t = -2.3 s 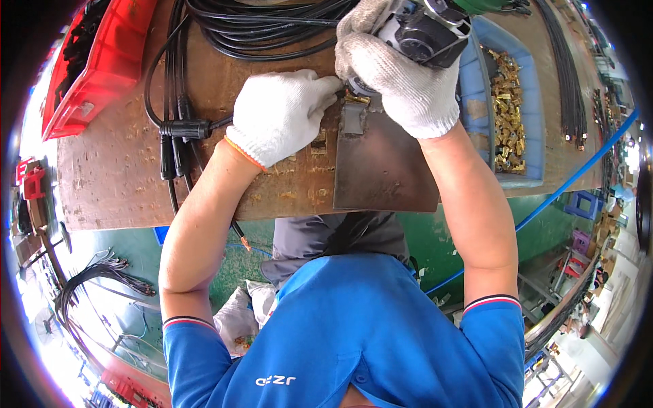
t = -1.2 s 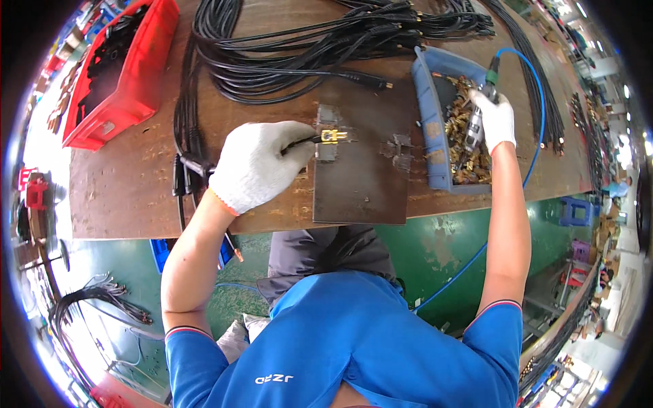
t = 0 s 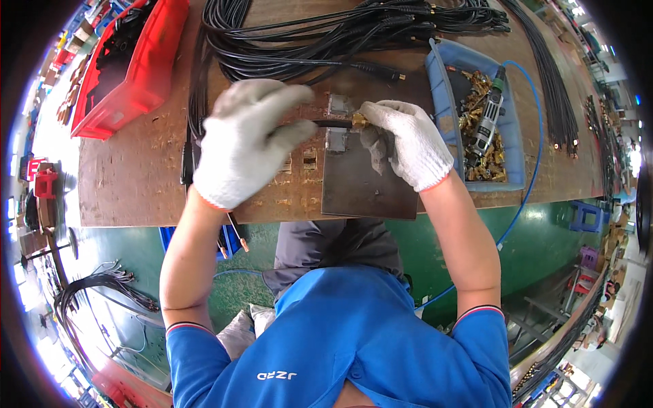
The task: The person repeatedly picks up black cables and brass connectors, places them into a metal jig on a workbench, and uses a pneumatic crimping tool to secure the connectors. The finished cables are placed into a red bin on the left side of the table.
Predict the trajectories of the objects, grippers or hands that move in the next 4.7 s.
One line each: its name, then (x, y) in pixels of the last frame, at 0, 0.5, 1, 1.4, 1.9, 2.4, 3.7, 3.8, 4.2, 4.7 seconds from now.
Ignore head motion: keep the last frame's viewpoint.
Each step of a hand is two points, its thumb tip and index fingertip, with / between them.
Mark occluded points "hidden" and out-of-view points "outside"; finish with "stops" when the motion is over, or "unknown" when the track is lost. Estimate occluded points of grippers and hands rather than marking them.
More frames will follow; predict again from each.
black cable with brass connector: (329, 123) (314, 109) (319, 144) (317, 153) (323, 167) (328, 174) (333, 90) (331, 71) (283, 31) (322, 39)
black rubber sleeve: (218, 145) (222, 140) (268, 149) (271, 159) (288, 167) (305, 174) (331, 90) (339, 73) (337, 49) (331, 82)
left hand: (297, 124)/(303, 93) (221, 156)/(221, 121) (269, 169)/(275, 131) (284, 177)/(285, 140) (308, 188)/(300, 152) (317, 189)/(313, 157) (322, 131)/(341, 79) (327, 132)/(311, 92) outside/(344, 26) (352, 58)/(362, 62)
right hand: (367, 104)/(362, 122) (384, 93)/(375, 103) (373, 148)/(367, 129) (364, 166)/(369, 145) (361, 183)/(365, 165) (357, 181)/(359, 171) (346, 89)/(340, 94) (369, 63)/(355, 76) (371, 35)/(348, 47) (356, 39)/(338, 46)

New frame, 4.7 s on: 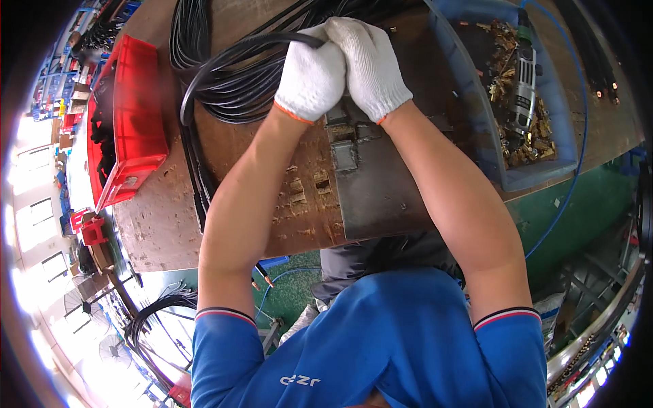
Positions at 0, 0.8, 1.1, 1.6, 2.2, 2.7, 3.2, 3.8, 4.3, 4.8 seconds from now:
black cable with brass connector: (291, 37) (313, 168) (292, 175) (367, 13) (328, 1) hidden hidden hidden hidden hidden
black rubber sleeve: (315, 87) (324, 174) (332, 191) (399, 2) hidden hidden hidden hidden hidden hidden
black cable with stripped end: (239, 261) (239, 261) (239, 261) (239, 261) (231, 228) (305, 202) (328, 176) (312, 179) (317, 174) (310, 173)
black rubber sleeve: hidden (209, 187) (209, 187) (209, 187) (209, 187) (239, 152) (222, 150) (209, 160) (214, 165) (208, 170)
left hand: (334, 44)/(349, 44) (256, 130)/(324, 113) (284, 130)/(342, 113) (272, 167)/(339, 141) (252, 237)/(239, 231) (303, 192)/(300, 174) (305, 170)/(316, 154) (302, 176)/(308, 155) (303, 182)/(317, 156) (300, 176)/(323, 147)
right hand: (324, 24)/(310, 39) (322, 202)/(318, 162) (323, 213)/(311, 186) (432, 39)/(414, 33) (345, 187)/(336, 174) (319, 215)/(318, 189) (347, 176)/(360, 161) (534, 37)/(526, 32) (486, 27)/(479, 21) (486, 17)/(479, 6)

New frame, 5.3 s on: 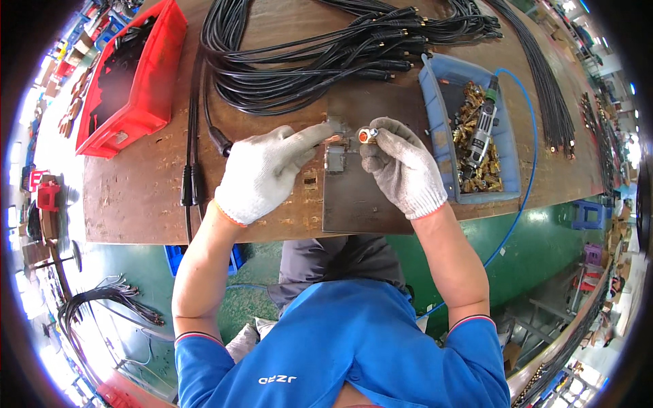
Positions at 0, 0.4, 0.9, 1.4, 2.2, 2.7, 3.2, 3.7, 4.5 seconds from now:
pneumatic screwdriver: (484, 128) (484, 128) (484, 128) (484, 128) (484, 128) (484, 128) (490, 124) (543, 128) (376, 90)
brass connector: (366, 135) (350, 136) (349, 137) (334, 146) (334, 140) (334, 138) (344, 142) stops
left hand: (299, 155)/(325, 125) (299, 155)/(329, 124) (300, 156)/(329, 128) (315, 158)/(324, 140) (316, 146)/(319, 135) stops
right hand: (386, 134)/(375, 124) (368, 133)/(356, 125) (367, 134)/(355, 127) (346, 145)/(341, 138) (344, 143)/(344, 133) (342, 138)/(345, 130) (485, 122)/(507, 112) (556, 109)/(548, 99) (361, 77)/(367, 56)

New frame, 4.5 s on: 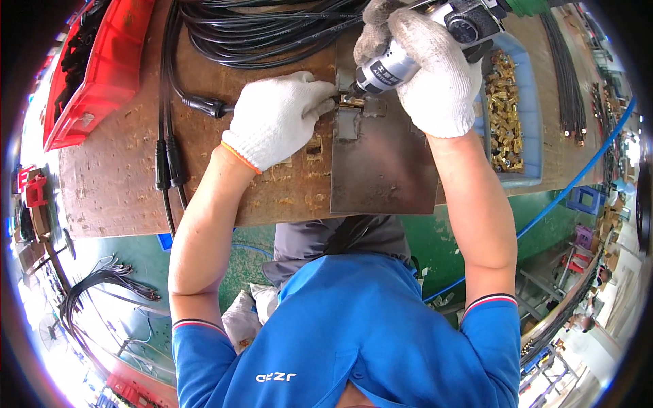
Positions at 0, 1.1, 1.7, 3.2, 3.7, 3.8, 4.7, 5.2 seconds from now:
pneumatic screwdriver: (434, 43) (410, 40) (553, 74) (520, 91) stops
black cable with stripped end: (334, 99) (330, 99) (317, 101) (321, 92) (309, 87) (308, 99) (306, 130) (311, 128)
black rubber sleeve: (205, 105) (205, 105) (197, 104) hidden (248, 91) (257, 97) (276, 123) (290, 124)
brass connector: (352, 101) (348, 102) (343, 103) (382, 88) (377, 85) (362, 100) (332, 135) (333, 131)
left hand: (325, 103)/(329, 89) (319, 103)/(328, 90) (316, 111)/(322, 89) (248, 123)/(247, 60) (242, 111)/(248, 71) (251, 123)/(256, 75) (302, 152)/(293, 104) (289, 144)/(297, 105)
right hand: (407, 21)/outside (381, 24)/(352, 24) (546, 40)/(540, 48) (396, 83)/(374, 77) (383, 91)/(364, 73) (362, 117)/(349, 88) (343, 152)/(348, 130) (346, 138)/(347, 123)

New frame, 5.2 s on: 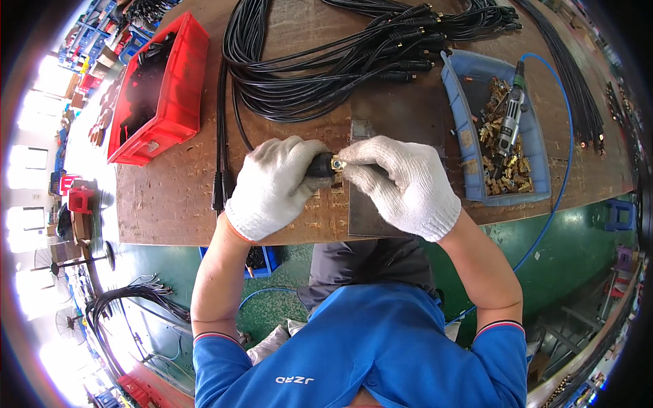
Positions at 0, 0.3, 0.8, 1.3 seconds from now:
black cable with stripped end: (328, 164) (333, 160) (347, 126) (292, 69)
black rubber sleeve: (319, 165) (328, 161) (345, 125) (321, 74)
brass connector: (339, 164) (345, 159) (361, 129) hidden
left hand: (315, 178)/(319, 149) (308, 176)/(318, 147) (322, 150)/(348, 90) (261, 30)/(317, 26)
right hand: (348, 169)/(347, 158) (354, 166)/(352, 156) (343, 135)/(348, 120) (352, 59)/(342, 73)

